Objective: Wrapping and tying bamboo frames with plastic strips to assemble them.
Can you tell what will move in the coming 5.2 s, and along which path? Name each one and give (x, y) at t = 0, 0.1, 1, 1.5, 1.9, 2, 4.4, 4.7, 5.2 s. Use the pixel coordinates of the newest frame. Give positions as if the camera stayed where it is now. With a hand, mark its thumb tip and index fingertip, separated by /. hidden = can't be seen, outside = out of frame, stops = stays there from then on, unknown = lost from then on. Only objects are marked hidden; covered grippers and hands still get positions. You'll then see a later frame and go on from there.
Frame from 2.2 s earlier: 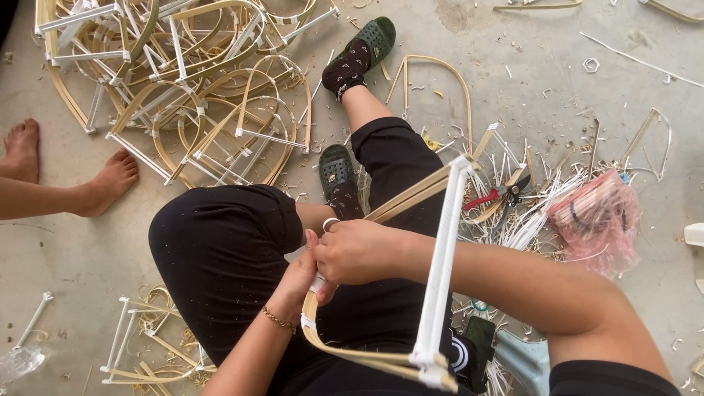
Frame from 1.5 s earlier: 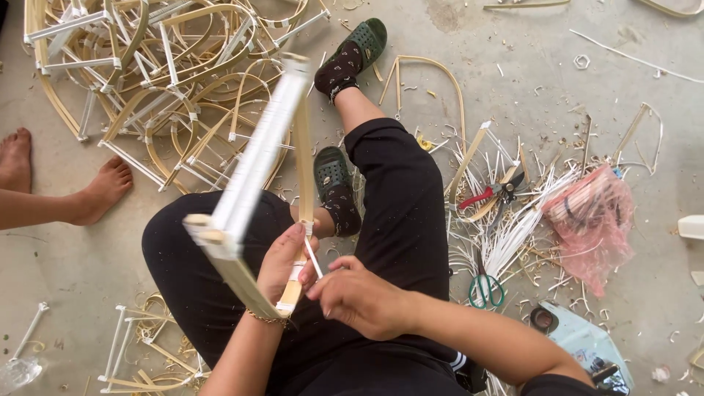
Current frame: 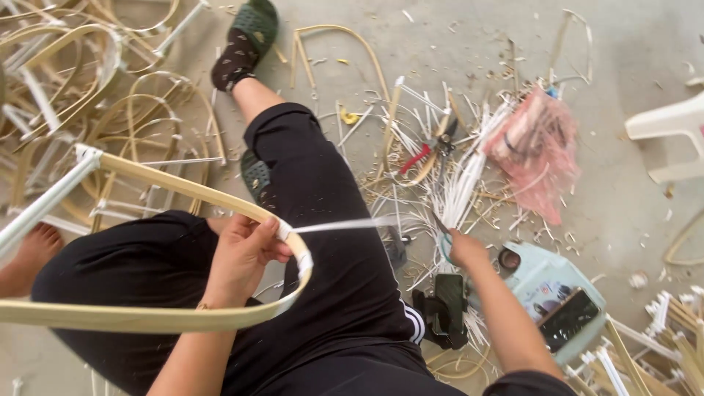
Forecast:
double bamboo U-frame with white bindings: (165, 242) (167, 251) (290, 179) (267, 260) (265, 281) (265, 287) hidden outside outside
white plastic tying strip: (339, 225) (349, 207) hidden hidden hidden hidden hidden hidden hidden
green-handled scissors: (443, 233) (453, 225) (367, 272) stops
left hand: (269, 220)/(272, 218) (267, 220)/(272, 219) (268, 234)/(269, 215) (233, 252)/(219, 230) (207, 245)/(192, 226) (206, 248)/(192, 226) unknown
right hand: (453, 249)/(450, 227) (448, 243)/(456, 222) (409, 219)/(415, 190) (346, 221)/(337, 197) (345, 248)/(333, 219) (343, 263)/(332, 232) (357, 231)/(344, 205) (350, 223)/(343, 212) (349, 215)/(352, 212)

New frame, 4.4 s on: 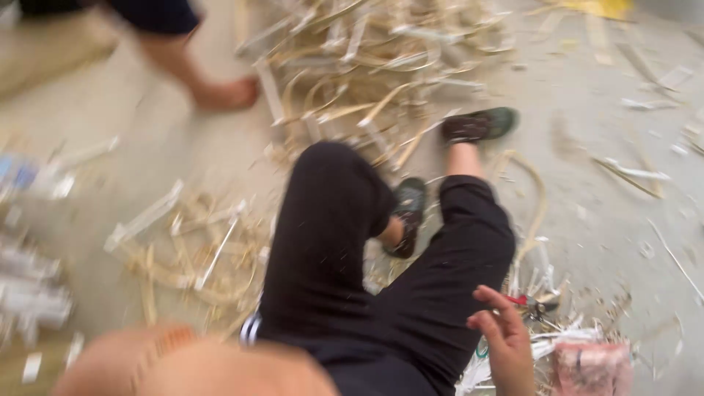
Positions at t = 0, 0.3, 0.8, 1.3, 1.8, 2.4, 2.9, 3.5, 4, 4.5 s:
green-handled scissors: (544, 357) (544, 357) (544, 357) (544, 357) (544, 357) (552, 351) (535, 334) (673, 341) (542, 234) (506, 192)
thin bamboo U-frame with white crossbar: hidden (101, 262) (101, 262) (101, 262) hidden hidden (206, 246) outside (588, 136) (505, 118)
thin bamboo U-frame with white crossbar: hidden hidden hidden hidden hidden hidden hidden hidden (464, 189) (440, 178)
left hand: (300, 353)/(318, 322) (186, 211)/(181, 215) (201, 269)/(188, 271) (230, 263)/(237, 270) (328, 245)/(330, 242) (428, 240)/(429, 253) (143, 222)/(154, 239) (310, 174)/(323, 174) (442, 198)/(465, 206) (434, 205)/(448, 199)
right hand: (475, 317)/(476, 292) (440, 303)/(435, 290) (440, 297)/(438, 295) (436, 290)/(431, 291) (519, 337)/(513, 331) (475, 363)/(489, 352) (472, 355)/(487, 341) (520, 323)/(510, 322) (473, 284)/(426, 292) (463, 254)/(418, 271)

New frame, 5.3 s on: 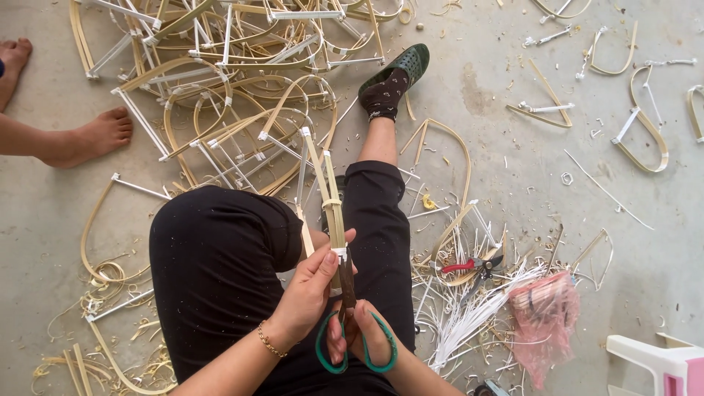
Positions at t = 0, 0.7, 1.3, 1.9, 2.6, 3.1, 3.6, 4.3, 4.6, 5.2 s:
green-handled scissors: (350, 312) (389, 305) (354, 330) (356, 343) (353, 332) (351, 346) (348, 342) (345, 344) (358, 346) (345, 349)
thin bamboo U-frame with white crossbar: (321, 209) (337, 212) (325, 244) (323, 245) (330, 251) (313, 250) (320, 253) stops
left hand: (333, 254)/(354, 236) (335, 252)/(355, 245) (325, 250)/(350, 236) (318, 243)/(342, 229) (324, 262)/(349, 246) (314, 233)/(347, 224) (320, 241)/(351, 235) (322, 246)/(352, 239) (318, 242)/(348, 235) (324, 254)/(352, 241)
right hand: (366, 301)/(338, 332) (402, 300)/(374, 316) (380, 332)/(338, 359) (378, 335)/(350, 368) (364, 331)/(351, 359) (380, 345)/(341, 360) (368, 352)/(337, 363) (340, 355)/(350, 370) (356, 366)/(356, 376) (361, 357)/(333, 374)

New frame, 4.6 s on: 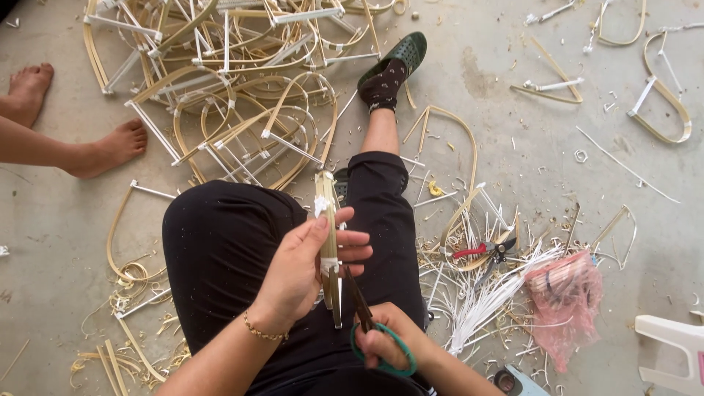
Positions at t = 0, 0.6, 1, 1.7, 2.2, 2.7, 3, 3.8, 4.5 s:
green-handled scissors: (366, 319) (352, 319) (458, 267) (455, 317) stops
thin bamboo U-frame with white crossbar: (329, 244) (329, 243) (337, 246) (367, 199) (361, 210) (362, 209) (397, 193) (384, 194) (373, 194)
thin bamboo U-frame with white crossbar: hidden hidden hidden (389, 209) (450, 236) hidden hidden hidden hidden
wide bamboo U-frame with white crossbar: (148, 339) (148, 339) (148, 339) (148, 339) (148, 339) (148, 339) (148, 339) (181, 310) (75, 209)
left hand: (320, 220)/(350, 215) (326, 231)/(354, 220) (333, 228)/(360, 219) (370, 286)/(381, 270) (312, 244)/(320, 222) (361, 283)/(370, 272) (364, 289)/(374, 281) (205, 349)/(204, 346) (112, 208)/(112, 173)
right hand: (365, 337)/(367, 351) (368, 326)/(345, 349) (454, 270)/(435, 276) (415, 249)/(399, 229) (519, 235)/(506, 232) (458, 248)/(446, 241) (456, 222)/(439, 213) (414, 175)/(406, 183) (420, 216)/(400, 215)

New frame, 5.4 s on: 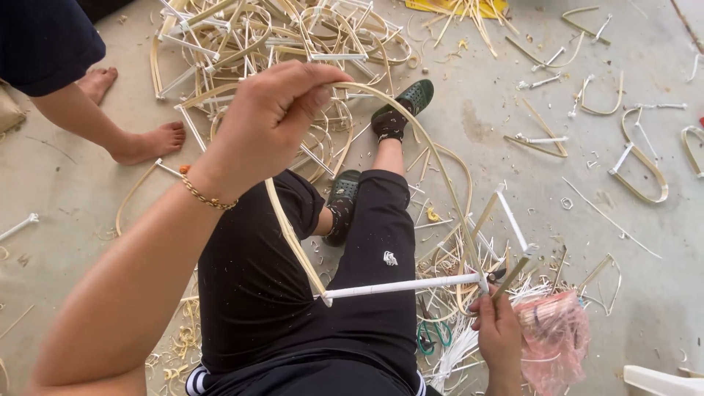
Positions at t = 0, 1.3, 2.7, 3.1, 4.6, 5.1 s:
thin bamboo U-frame with white crossbar: (500, 247) (447, 226) (452, 228) (391, 300) (400, 295) (400, 295)
wide bamboo U-frame with white crossbar: (368, 204) (370, 209) (358, 233) (350, 223) (305, 341) (288, 342)
left hand: (329, 91)/(343, 77) (316, 193)/(329, 189) (345, 186)/(355, 172) (352, 204)/(359, 186) unknown
right hand: (486, 299)/(482, 285) (435, 247)/(445, 249) (456, 269)/(440, 262) (366, 330)/(364, 319) outside outside

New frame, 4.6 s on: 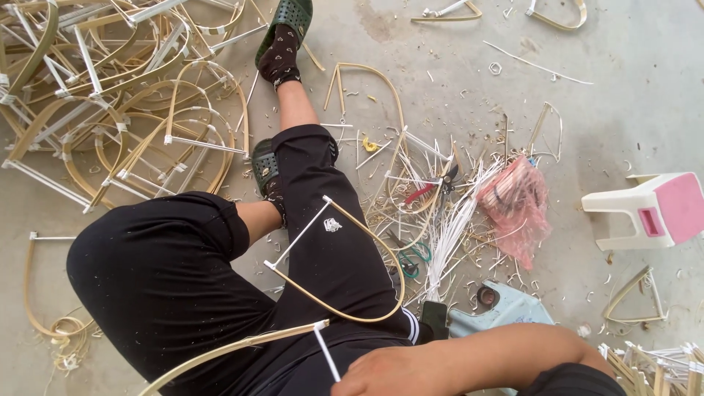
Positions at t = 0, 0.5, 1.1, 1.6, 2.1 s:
wide bamboo U-frame with white crossbar: (259, 363) (253, 353) (158, 284) (114, 297) hidden
right hand: outside outside (286, 228)/(293, 251) (266, 355)/(253, 320) (403, 301)/(409, 294)

